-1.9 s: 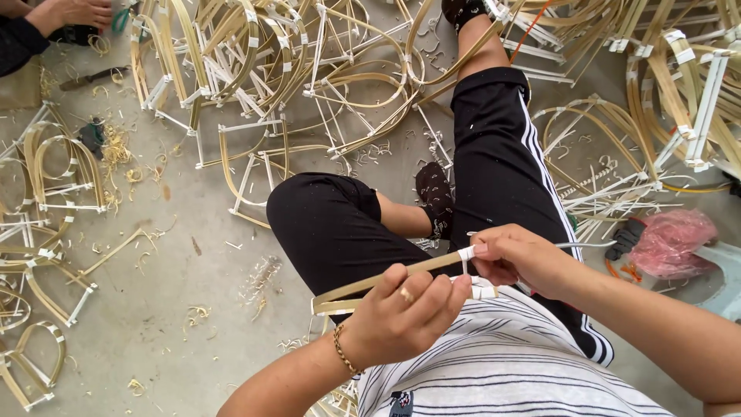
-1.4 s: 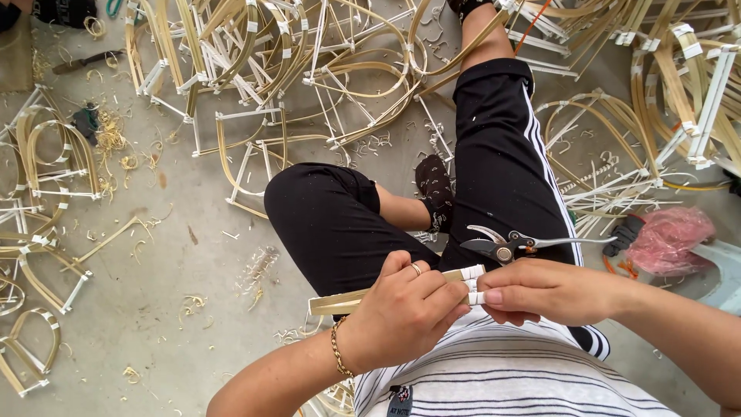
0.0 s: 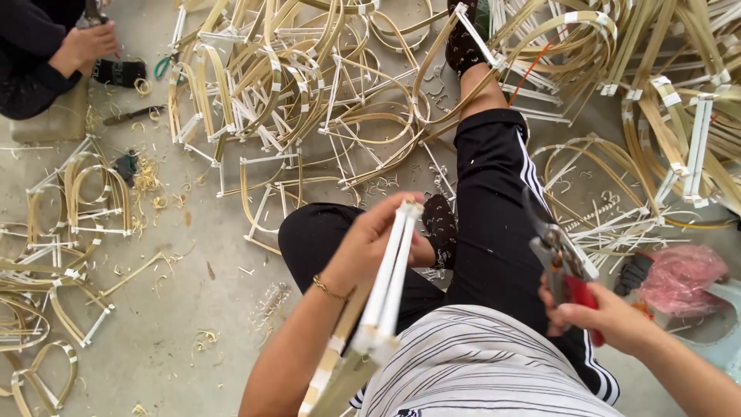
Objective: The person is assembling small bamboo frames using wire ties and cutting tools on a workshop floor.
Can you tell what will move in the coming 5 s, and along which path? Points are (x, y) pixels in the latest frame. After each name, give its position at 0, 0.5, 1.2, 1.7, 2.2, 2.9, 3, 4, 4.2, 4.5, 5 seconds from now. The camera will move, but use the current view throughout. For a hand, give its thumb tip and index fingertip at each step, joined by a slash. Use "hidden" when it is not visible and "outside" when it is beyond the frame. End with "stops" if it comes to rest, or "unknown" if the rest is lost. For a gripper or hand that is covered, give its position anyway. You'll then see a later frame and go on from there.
red-handled pruning shears: (564, 266) (515, 284) (500, 277) (541, 259) (655, 305) (667, 301) stops
U-shaped bamboo frame with white crossbars: (370, 307) (446, 337) (413, 327) (282, 232) (208, 95) stops
U-shaped bamboo frame with white crossbars: (591, 188) (591, 188) (591, 188) (591, 188) (591, 188) (594, 201) (616, 188) (440, 212) (469, 212) (447, 212) (531, 173)
left hand: (409, 228)/(418, 198) (457, 261)/(467, 256) (448, 261)/(458, 258) (325, 176)/(337, 191) (317, 196)/(310, 193) (341, 193)/(332, 185) (372, 188)/(358, 168) (412, 209)/(422, 202) (425, 217)/(434, 208) (435, 220)/(446, 221) (428, 227)/(429, 219)
right hand: (561, 310)/(542, 283) (532, 341)/(506, 260) (518, 309)/(505, 277) (543, 283)/(532, 271) (618, 303)/(652, 319) (598, 236)/(599, 238) (617, 234)/(618, 231) (516, 290)/(515, 279) (533, 283)/(527, 276) (510, 304)/(512, 291) (559, 229)/(539, 207)

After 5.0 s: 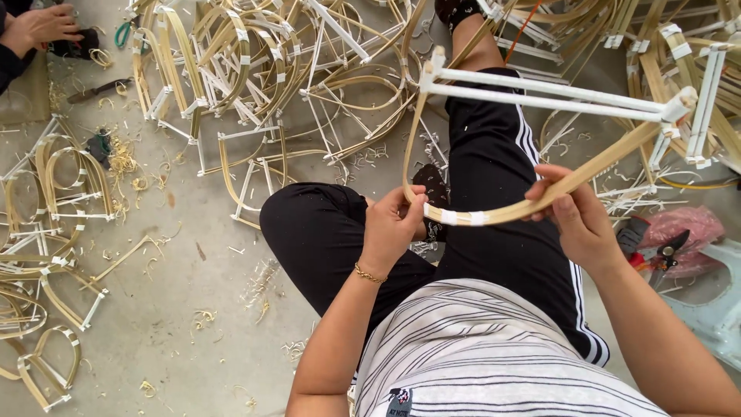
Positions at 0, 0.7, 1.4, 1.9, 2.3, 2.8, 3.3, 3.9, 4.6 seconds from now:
U-shaped bamboo frame with white crossbars: (533, 139) (494, 160) (470, 197) (558, 221) (525, 202) (536, 150) (529, 179) (489, 111) (535, 178)
dark grey folded work glove: (630, 235) (630, 235) (630, 235) (630, 235) (631, 226) (604, 205) (525, 156) (484, 237) (537, 112)
left hand: (424, 200)/(424, 192) (424, 213)/(421, 202) (404, 163)/(395, 133) (492, 255)/(502, 242) (485, 236)/(494, 230) (502, 220)/(513, 206) (487, 249)/(496, 221) (398, 190)/(384, 167) (460, 235)/(469, 202)
right hand: (561, 198)/(540, 175) (552, 191)/(533, 179) (521, 232)/(519, 214) (560, 210)/(542, 199) (621, 227)/(634, 225) (603, 211)/(610, 191) (539, 130)/(566, 87) (485, 227)/(472, 187) (516, 137)/(546, 95)

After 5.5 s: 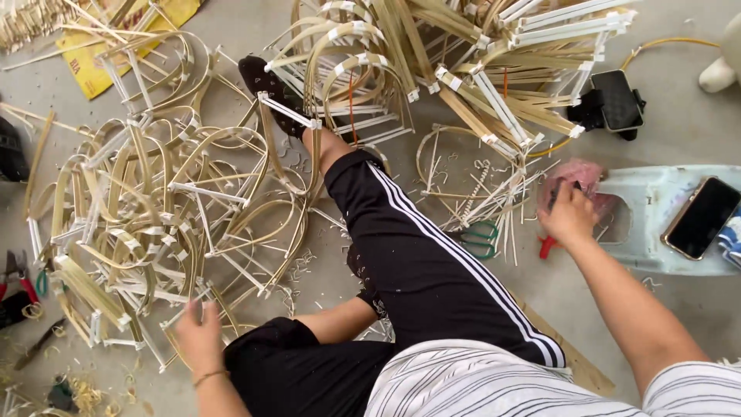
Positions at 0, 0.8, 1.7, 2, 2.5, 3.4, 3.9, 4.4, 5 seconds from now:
red-handled pruning shears: (552, 237) (552, 237) (552, 237) (552, 237) (552, 237) (552, 237) (552, 237) (552, 237) (561, 208)
U-shaped bamboo frame with white crossbars: (461, 171) (464, 172) (395, 251) (425, 297) (367, 243) (341, 308) (296, 352) (298, 352) (320, 339)
dark grey folded work glove: (559, 191) hidden (539, 189) stops
left hand: (209, 304)/(195, 300) (256, 285)/(261, 278) (286, 308)/(271, 297) (297, 325)/(277, 322) (313, 312)/(298, 298) (267, 293)/(267, 272) (269, 293)/(256, 267) (322, 293)/(333, 290) (343, 283)/(354, 281)
right hand: (530, 212)/(548, 183) (516, 206)/(497, 180) (418, 259)/(402, 231) (425, 253)/(406, 222) (419, 244)/(399, 224) (413, 334)/(397, 304) (473, 198)/(470, 182) (475, 251)/(478, 228) (539, 229)/(563, 233)

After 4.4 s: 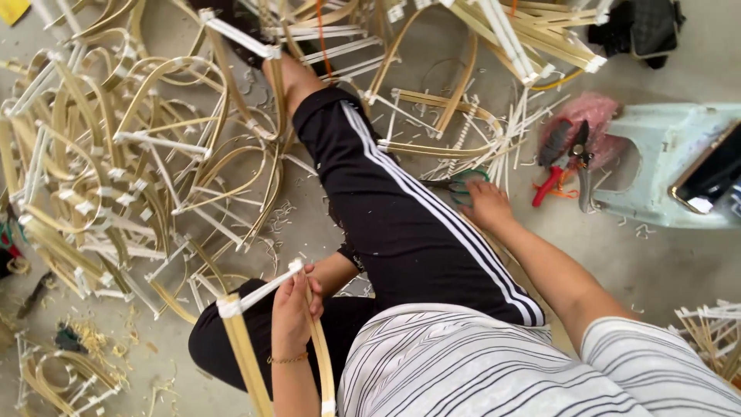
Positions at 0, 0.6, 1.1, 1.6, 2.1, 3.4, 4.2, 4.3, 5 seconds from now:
red-handled pruning shears: (572, 166) (565, 159) (493, 184) (369, 300) (375, 256) (558, 161) stops
U-shaped bamboo frame with white crossbars: (276, 336) (294, 328) (315, 370) outside (316, 409) (25, 275) hidden hidden hidden
U-shaped bamboo frame with white crossbars: (442, 123) (442, 123) (442, 123) (442, 123) (442, 123) (425, 117) (344, 220) (338, 224) (369, 243)
left hand: (298, 273)/(309, 268) (316, 265)/(330, 260) (331, 275)/(346, 264) (324, 314)/(343, 316) (303, 298)/(319, 281) (195, 286)/(200, 293) (297, 245)/(300, 226) (288, 248)/(298, 231) (272, 245)/(276, 234)
right hand: (467, 208)/(472, 182) (540, 178)/(566, 181) (514, 207)/(504, 188) (428, 310)/(412, 294) (432, 265)/(401, 217) (409, 152)/(410, 129) (399, 301)/(385, 292) (392, 317)/(377, 302) (411, 324)/(404, 314)

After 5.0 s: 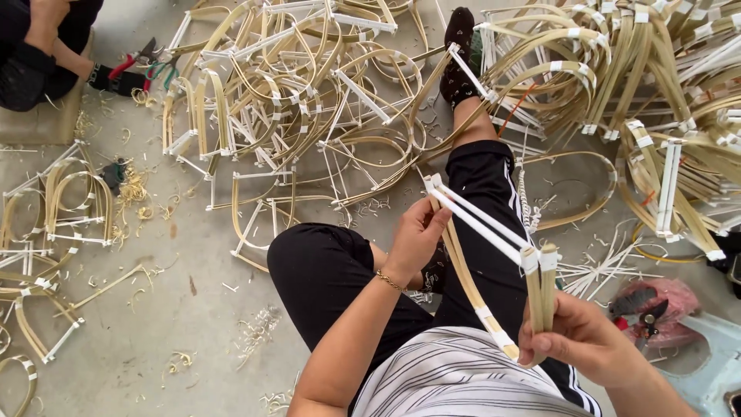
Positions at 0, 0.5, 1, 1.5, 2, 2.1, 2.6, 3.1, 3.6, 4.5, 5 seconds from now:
red-handled pruning shears: (643, 324) (643, 324) (643, 324) (642, 326) (628, 335) (638, 327) (526, 304) (506, 303) (492, 296) (513, 295) (584, 238)
U-shaped bamboo frame with white crossbars: (492, 266) (532, 246) (510, 236) (388, 219) (411, 263) (418, 272) (440, 344) (446, 354) (423, 359) (450, 299) (345, 140)
left hand: (448, 209)/(450, 205) (473, 248)/(460, 223) (462, 219)/(454, 208) (428, 197)/(440, 198) (470, 239)/(482, 244) (481, 247)/(492, 248) (470, 274)/(486, 278) (461, 276)/(472, 279) (451, 275)/(462, 279) (464, 277)/(469, 282) (293, 124)/(308, 138)
right hand: (541, 340)/(531, 330) (577, 255)/(559, 235) (564, 262)/(549, 240) (602, 323)/(656, 350) (628, 334)/(613, 337) (637, 328)/(617, 321) (553, 357)/(511, 283) (519, 349)/(501, 286) (509, 331)/(496, 292) (511, 323)/(514, 316) (581, 261)/(558, 247)

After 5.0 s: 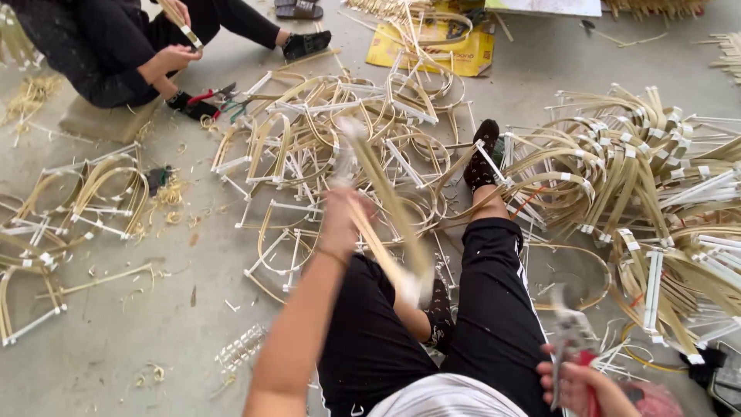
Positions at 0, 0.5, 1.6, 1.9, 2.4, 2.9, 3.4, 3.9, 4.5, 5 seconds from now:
red-handled pruning shears: (573, 347) hidden outside stops
U-shaped bamboo frame with white crossbars: (382, 214) (334, 236) stops
U-shaped bamboo frame with white crossbars: (565, 276) (565, 276) (573, 284) (557, 283) (519, 299) (511, 303) (521, 323) (477, 373) (455, 366) (451, 360)
left hand: (348, 191)/(355, 205) (379, 260)/(361, 256) (434, 340)/(427, 331) (515, 260)/(502, 217) (470, 230)/(472, 235) (468, 254)/(461, 212) (494, 291)/(497, 270) (490, 359)/(480, 364) (505, 376)/(491, 374) (501, 373)/(487, 366)
right hand: (571, 368)/(550, 353) (587, 393)/outside (574, 307)/(577, 300) (617, 337)/(603, 319) (538, 382)/(544, 328) (553, 341)/(551, 310) (541, 338)/(530, 314) (523, 373)/(509, 393) (512, 373)/(522, 400) (503, 365)/(499, 389)

